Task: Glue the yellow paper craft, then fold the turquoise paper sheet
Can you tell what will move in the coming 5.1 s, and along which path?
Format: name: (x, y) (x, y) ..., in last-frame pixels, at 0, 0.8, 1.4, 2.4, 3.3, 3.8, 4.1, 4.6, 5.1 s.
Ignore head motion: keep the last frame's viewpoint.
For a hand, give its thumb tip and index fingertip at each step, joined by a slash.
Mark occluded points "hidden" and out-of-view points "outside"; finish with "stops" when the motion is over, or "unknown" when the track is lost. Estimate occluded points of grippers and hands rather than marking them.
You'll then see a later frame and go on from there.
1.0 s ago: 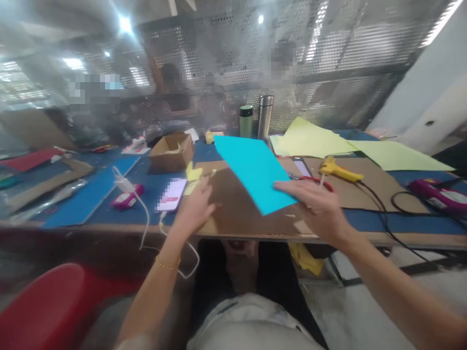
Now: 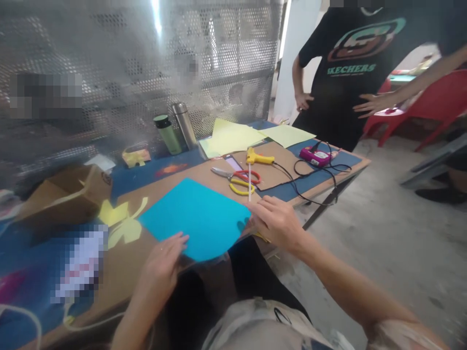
turquoise paper sheet: (196, 218) (194, 215) (194, 213) (201, 210) (203, 201) stops
red and yellow scissors: (239, 180) (217, 176) (217, 169) stops
left hand: (175, 252)/(190, 241) (179, 253)/(189, 242) (181, 251)/(191, 242) (208, 228)/(206, 238) (195, 197)/(194, 204) stops
right hand: (249, 206)/(241, 205) (223, 178)/(221, 171) unknown

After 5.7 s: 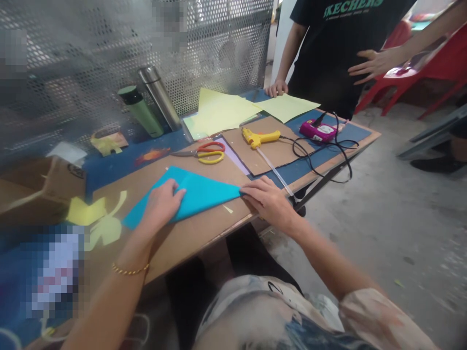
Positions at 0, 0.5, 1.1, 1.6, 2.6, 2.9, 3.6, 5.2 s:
left hand: (181, 191)/(179, 193) (182, 192)/(180, 194) (184, 192)/(183, 193) (186, 193)/(182, 187) (208, 196)/(194, 181) (209, 197)/(193, 180) (209, 196)/(192, 179) (155, 232)/(152, 231)
right hand: (244, 195)/(235, 194) (247, 196)/(242, 201) (252, 200)/(244, 203) (251, 203)/(245, 205) (244, 203)/(245, 207) (237, 198)/(233, 199) (212, 227)/(214, 210) (190, 183)/(190, 169)

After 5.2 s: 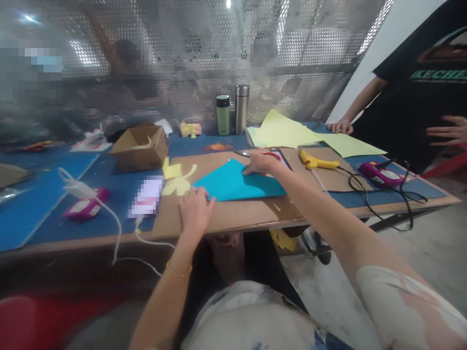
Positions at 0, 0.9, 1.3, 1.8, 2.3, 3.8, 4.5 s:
turquoise paper sheet: (237, 184) (245, 169) (260, 163) (250, 156) (248, 133) (241, 192) (240, 191)
left hand: (210, 198)/(207, 197) (214, 182)/(210, 191) (224, 174)/(214, 181) (223, 165)/(211, 166) (194, 146)/(188, 149) (207, 198)/(202, 206) (209, 194)/(205, 200)
right hand: (242, 174)/(244, 164) (267, 159)/(277, 161) (293, 156)/(300, 159) (279, 153)/(291, 156) (277, 133)/(288, 140) (262, 197)/(273, 206) (262, 199)/(271, 202)

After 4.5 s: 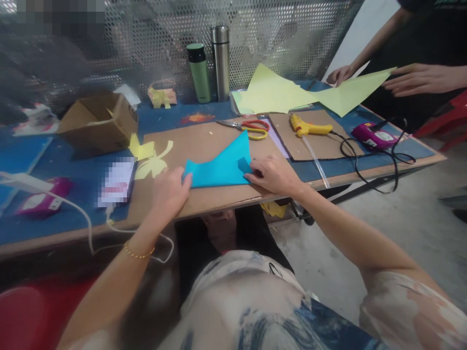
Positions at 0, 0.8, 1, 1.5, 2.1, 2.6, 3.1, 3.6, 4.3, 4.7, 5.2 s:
left hand: (188, 175)/(184, 182) (189, 175)/(180, 186) (188, 176)/(183, 186) (190, 177)/(185, 182) (189, 177)/(185, 174) (200, 179)/(191, 180) (197, 177)/(195, 169) (216, 182)/(211, 176) (213, 180)/(211, 172) (218, 182)/(212, 174) (199, 184)/(203, 172)
right hand: (246, 175)/(256, 178) (247, 176)/(258, 180) (247, 176)/(257, 181) (247, 176)/(257, 180) (247, 177)/(256, 181) (248, 176)/(255, 180) (248, 175)/(255, 179) (242, 176)/(226, 165) (267, 188)/(263, 189) (243, 191)/(233, 192) (249, 192)/(232, 191)

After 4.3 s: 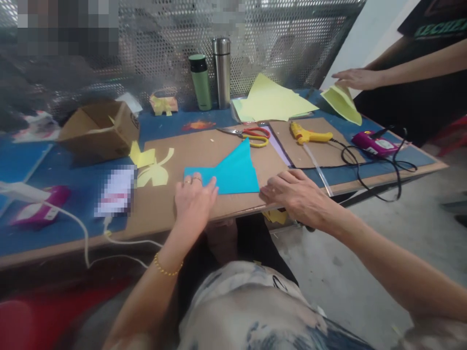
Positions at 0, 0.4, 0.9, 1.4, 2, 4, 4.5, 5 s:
left hand: (214, 188)/(213, 180) (220, 190)/(214, 181) (200, 192)/(205, 180) (227, 209)/(219, 187) (237, 222)/(215, 185) (220, 216)/(207, 191) (219, 218)/(208, 191) (220, 194)/(208, 195)
right hand: (270, 196)/(266, 198) (246, 199)/(235, 200) (251, 201)/(234, 200) (251, 201)/(235, 200) (233, 213)/(236, 202) (254, 135)/(251, 139) (250, 137)/(249, 140) (248, 142)/(251, 138)

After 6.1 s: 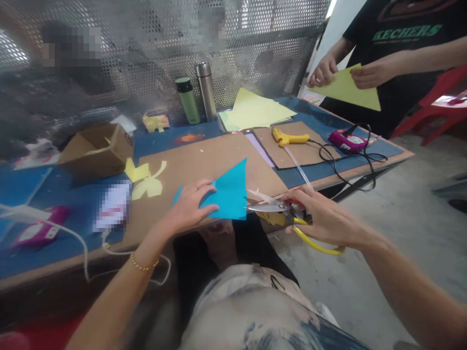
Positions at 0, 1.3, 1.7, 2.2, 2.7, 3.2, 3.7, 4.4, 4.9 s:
turquoise paper sheet: (221, 197) (221, 197) (217, 192) (214, 192) (217, 196) stops
red and yellow scissors: (290, 212) (281, 218) (273, 212) (273, 210) (269, 213) (268, 213) (266, 213) (260, 213) (257, 215)
left hand: (217, 205)/(217, 193) (218, 202)/(217, 185) (215, 194)/(216, 179) (214, 197)/(229, 190) (215, 198)/(232, 193) (216, 199)/(233, 193) (216, 198)/(234, 193) stops
right hand: (285, 226)/(282, 205) (279, 228)/(267, 211) (272, 227)/(259, 206) (269, 223)/(258, 205) (268, 224)/(258, 206) (267, 223)/(259, 209) (264, 221)/(256, 208) (259, 221)/(250, 209) (256, 222)/(247, 210)

